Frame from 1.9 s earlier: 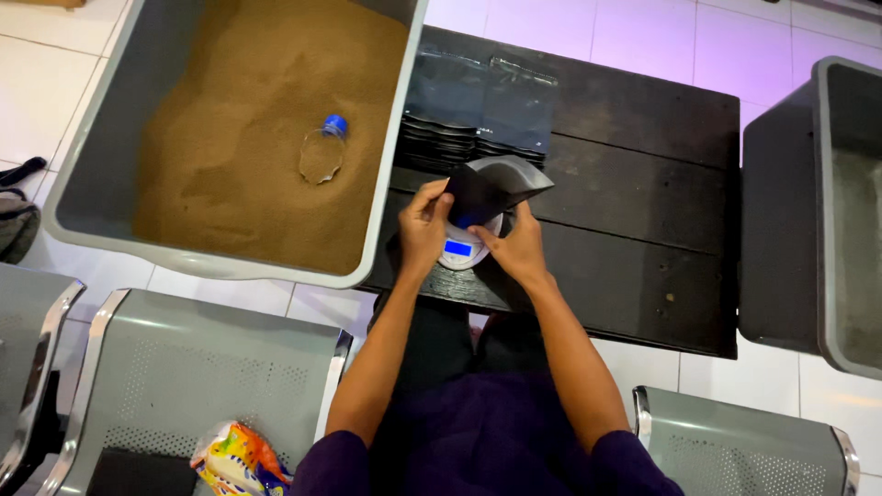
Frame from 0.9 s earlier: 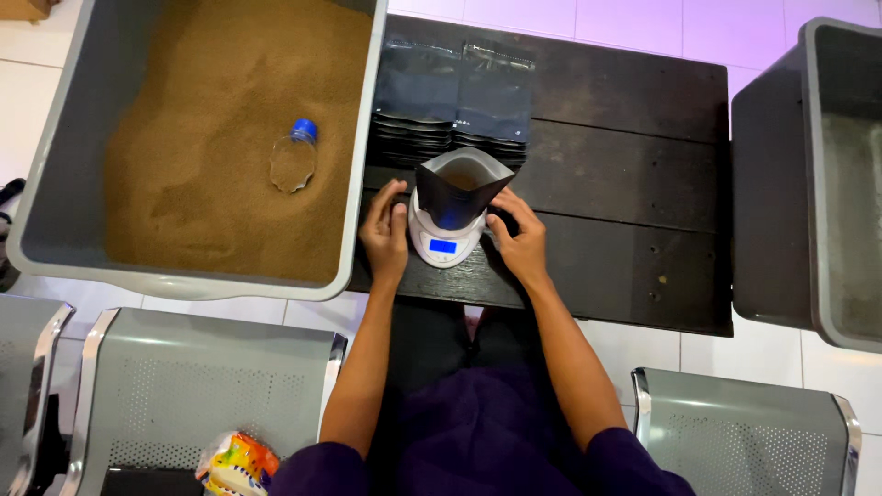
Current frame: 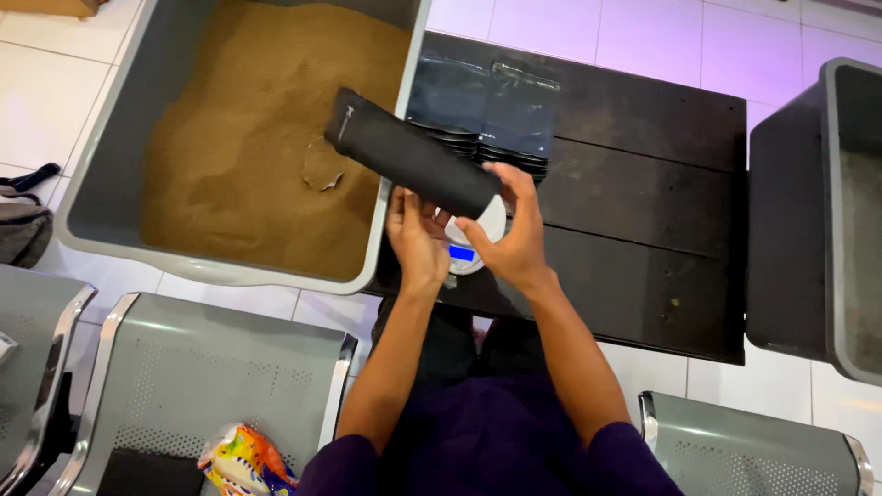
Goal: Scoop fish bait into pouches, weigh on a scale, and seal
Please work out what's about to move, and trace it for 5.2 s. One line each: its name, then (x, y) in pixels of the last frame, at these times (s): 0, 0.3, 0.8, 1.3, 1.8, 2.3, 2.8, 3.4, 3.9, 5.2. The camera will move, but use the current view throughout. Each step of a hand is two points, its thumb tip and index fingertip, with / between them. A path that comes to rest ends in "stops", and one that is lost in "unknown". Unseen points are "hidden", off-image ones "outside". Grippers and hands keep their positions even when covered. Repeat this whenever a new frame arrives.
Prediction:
black stand-up pouch: (411, 154) (394, 148) (384, 152) (386, 152) (439, 162) (480, 193) (480, 193) (481, 194) (424, 162) (435, 162)
left hand: (409, 188)/(413, 183) (404, 188)/(409, 179) (401, 189)/(404, 179) (401, 188)/(407, 179) (417, 195)/(422, 190) (428, 198)/(430, 177) (419, 205)/(418, 185) (443, 204)/(438, 181) (415, 197)/(419, 188) (418, 193)/(415, 183)
right hand: (455, 218)/(496, 164) (439, 202)/(469, 142) (429, 199)/(447, 137) (432, 204)/(458, 139) (458, 235)/(491, 185) (481, 235)/(513, 189) (516, 219)/(522, 201) (500, 217)/(505, 209) (453, 236)/(496, 174) (463, 221)/(486, 180)

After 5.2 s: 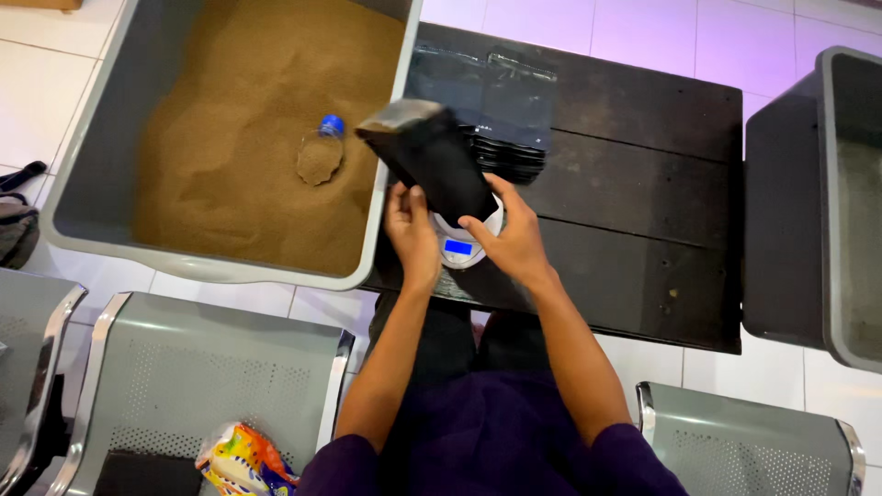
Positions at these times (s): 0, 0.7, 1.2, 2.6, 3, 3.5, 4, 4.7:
black stand-up pouch: (433, 158) (479, 190) (479, 190) (390, 141) (381, 142) (376, 145) (405, 150) (477, 187)
right hand: (463, 218)/(485, 176) (516, 215)/(523, 191) (511, 215)/(512, 199) (437, 198)/(464, 139) (428, 190)/(447, 126) (422, 189)/(438, 122) (450, 209)/(474, 158) (495, 228)/(515, 191)

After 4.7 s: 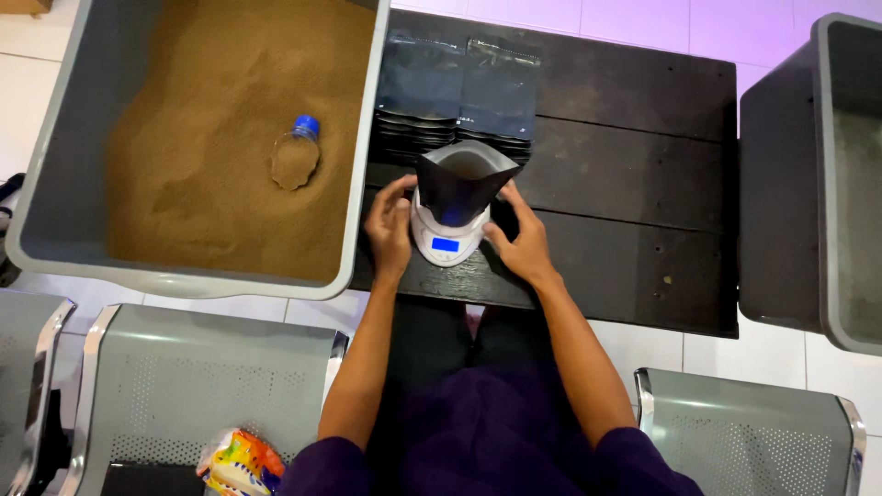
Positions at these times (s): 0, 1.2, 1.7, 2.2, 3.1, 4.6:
black stand-up pouch: (463, 183) (465, 190) (549, 239) (551, 242) (561, 246) (576, 253)
left hand: (405, 197)/(405, 178) (430, 189)/(428, 178) (521, 224)/(521, 220) (527, 232)/(533, 227) (567, 254)/(569, 234) (561, 242)/(581, 230)
right hand: (484, 225)/(502, 186) (483, 198)/(489, 191) (571, 233)/(573, 232) (580, 239)/(579, 232) (566, 251)/(575, 233) (597, 246)/(588, 237)

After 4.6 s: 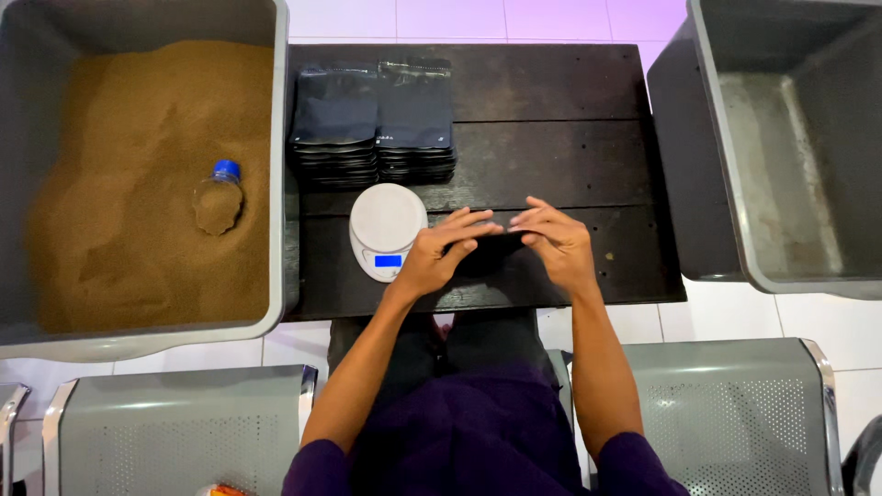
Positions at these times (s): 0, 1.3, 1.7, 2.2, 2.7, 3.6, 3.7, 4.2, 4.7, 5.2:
black stand-up pouch: (499, 245) (507, 219) (737, 134) outside (819, 68) (826, 54) stops
black stand-up pouch: (415, 105) (415, 105) (415, 105) (415, 105) (415, 105) (415, 105) (415, 105) (415, 105) (415, 105) (408, 135)
left hand: (480, 237)/(497, 223) (502, 247)/(481, 220) (698, 170)/(688, 139) (807, 93)/(820, 43) (657, 207)/(664, 175) (668, 200)/(674, 175) (662, 194)/(669, 170) (540, 181)/(548, 170) (392, 216)/(401, 205) (420, 207)/(391, 172)
right hand: (518, 235)/(511, 228) (496, 257)/(543, 203) (653, 190)/(775, 120) (822, 68)/outside (756, 95)/(828, 87) (756, 107)/(811, 104) (754, 117)/(768, 117) (547, 201)/(543, 195) (424, 142)/(421, 134) (441, 173)/(436, 166)

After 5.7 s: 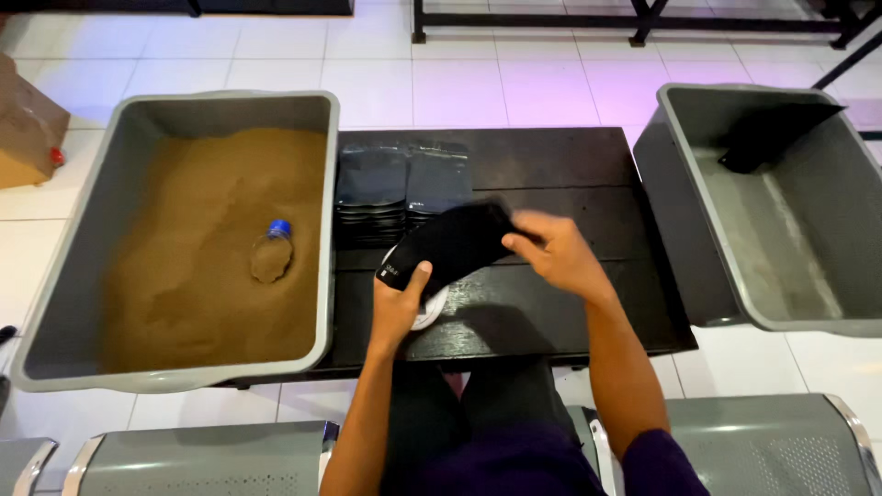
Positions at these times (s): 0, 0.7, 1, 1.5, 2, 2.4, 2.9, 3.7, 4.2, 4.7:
black stand-up pouch: (444, 247) (468, 241) (467, 247) (446, 237) (465, 241) (461, 231) (482, 242) (479, 250) (497, 259) (504, 305)
left hand: (430, 264)/(423, 250) (507, 308)/(480, 249) (499, 297)/(487, 248) (503, 289)/(479, 238) (477, 276)/(476, 239) (514, 280)/(533, 257) (500, 263)/(478, 236) (425, 223)/(417, 222) (430, 268)/(419, 270) (504, 365)/(504, 253)
right hand: (507, 239)/(509, 224) (490, 324)/(492, 277) (498, 312)/(495, 277) (499, 281)/(500, 278) (510, 287)/(506, 294) (517, 295)/(499, 272) (534, 277)/(532, 242) (502, 307)/(508, 269) (565, 277)/(549, 251) (508, 341)/(530, 333)

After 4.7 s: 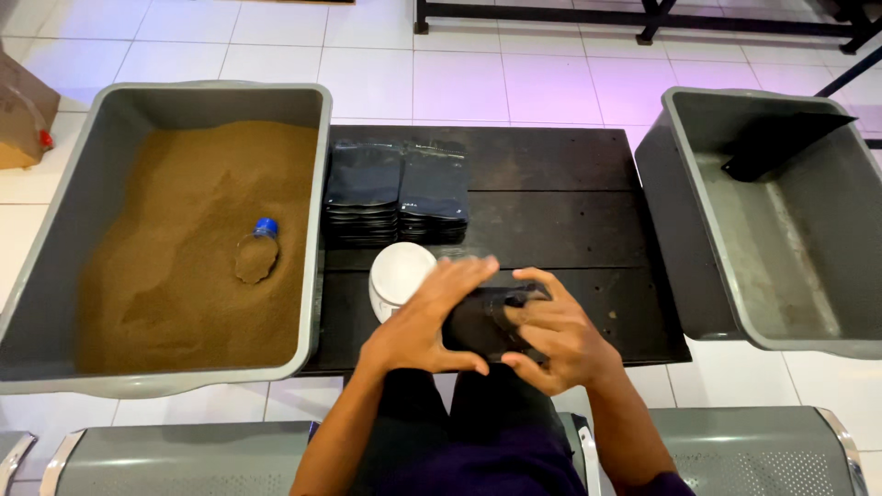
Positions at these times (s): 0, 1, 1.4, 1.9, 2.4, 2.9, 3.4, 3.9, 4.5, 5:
black stand-up pouch: (493, 320) (453, 289) (456, 297) (462, 278) (350, 326) (260, 382) (98, 291) (162, 244) (162, 250) (133, 252)
cut-bottle scoop with blue cap: (256, 252) (256, 252) (256, 252) (256, 252) (256, 252) (247, 253) (260, 255) (247, 180) (147, 203) (257, 258)
left hand: (491, 383)/(496, 264) (477, 341)/(449, 275) (479, 372)/(440, 242) (476, 340)/(425, 242) (385, 395)/(346, 303) (278, 476)/(264, 346) (175, 315)/(53, 288) (212, 282)/(124, 241) (218, 283)/(123, 248) (198, 278)/(86, 251)
right hand: (495, 359)/(520, 349) (465, 385)/(476, 277) (456, 366)/(481, 277) (455, 346)/(470, 281) (480, 264)/(480, 240) (282, 234)/(258, 224) (285, 258)/(263, 235) (262, 164)/(260, 155) (208, 198)/(159, 177) (275, 257)/(254, 249)

